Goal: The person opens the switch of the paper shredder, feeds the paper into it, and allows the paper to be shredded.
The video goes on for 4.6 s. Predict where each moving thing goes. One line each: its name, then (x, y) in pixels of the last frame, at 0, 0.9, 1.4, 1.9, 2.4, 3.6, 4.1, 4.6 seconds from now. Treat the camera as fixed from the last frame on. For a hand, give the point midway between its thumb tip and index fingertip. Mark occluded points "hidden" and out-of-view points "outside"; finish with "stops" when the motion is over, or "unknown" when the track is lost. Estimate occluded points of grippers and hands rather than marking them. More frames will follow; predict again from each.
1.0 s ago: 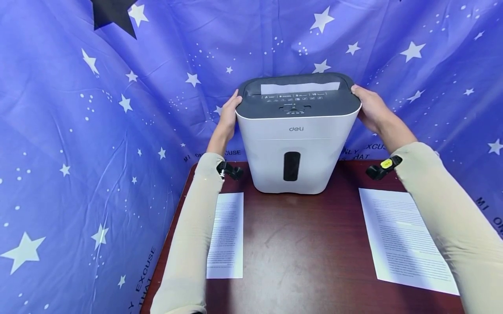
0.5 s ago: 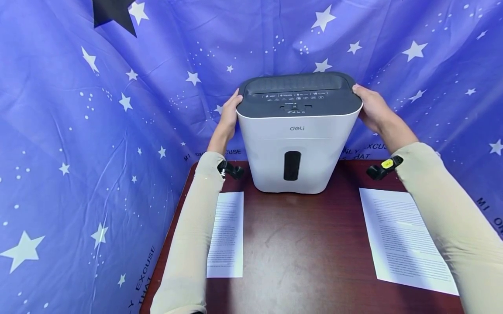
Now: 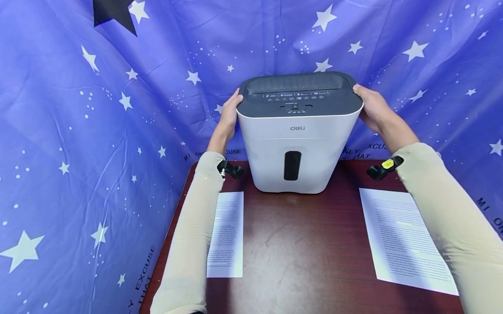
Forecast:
left hand: (247, 91) (247, 91) (247, 90) (246, 91) (232, 115) (193, 208) unknown

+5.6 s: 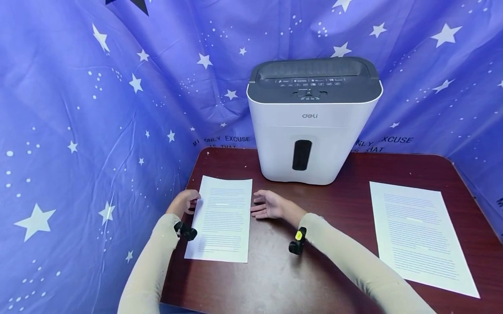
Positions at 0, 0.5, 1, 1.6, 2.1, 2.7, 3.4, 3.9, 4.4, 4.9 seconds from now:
printed paper sheet: (222, 218) (225, 219) (230, 212) (240, 211) (241, 204) (250, 185) (272, 176) (281, 170) (291, 143) (302, 105)
left hand: (205, 200) (207, 204) (215, 199) (219, 206) (223, 204) (230, 186) (249, 183) (251, 176) (259, 150) (262, 118)
right hand: (261, 199) (263, 201) (262, 205) (270, 204) (273, 196) (284, 182) (304, 179) (317, 171) (334, 149) (352, 116)

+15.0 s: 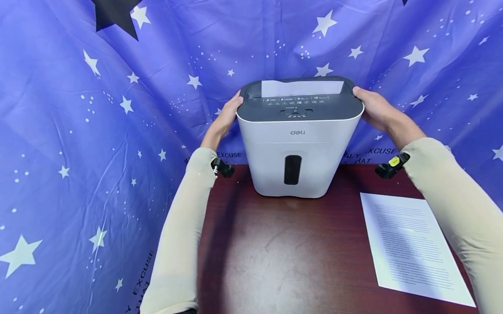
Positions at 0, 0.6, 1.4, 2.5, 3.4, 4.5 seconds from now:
left hand: (249, 92) (249, 92) (249, 92) (249, 92) (248, 94) (336, 94)
right hand: (354, 89) (356, 87) (355, 87) (355, 87) (360, 85) (418, 88)

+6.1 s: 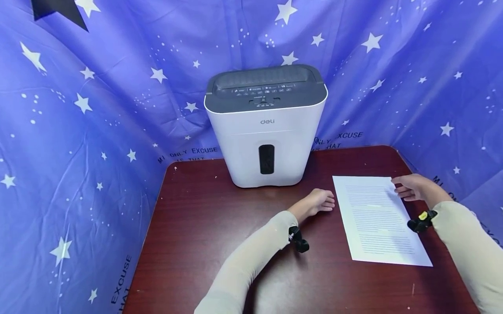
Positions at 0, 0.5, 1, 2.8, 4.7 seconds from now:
printed paper sheet: (376, 217) (376, 217) (376, 217) (364, 218) (346, 205)
left hand: (341, 197) (342, 201) (341, 201) (341, 208) (323, 202)

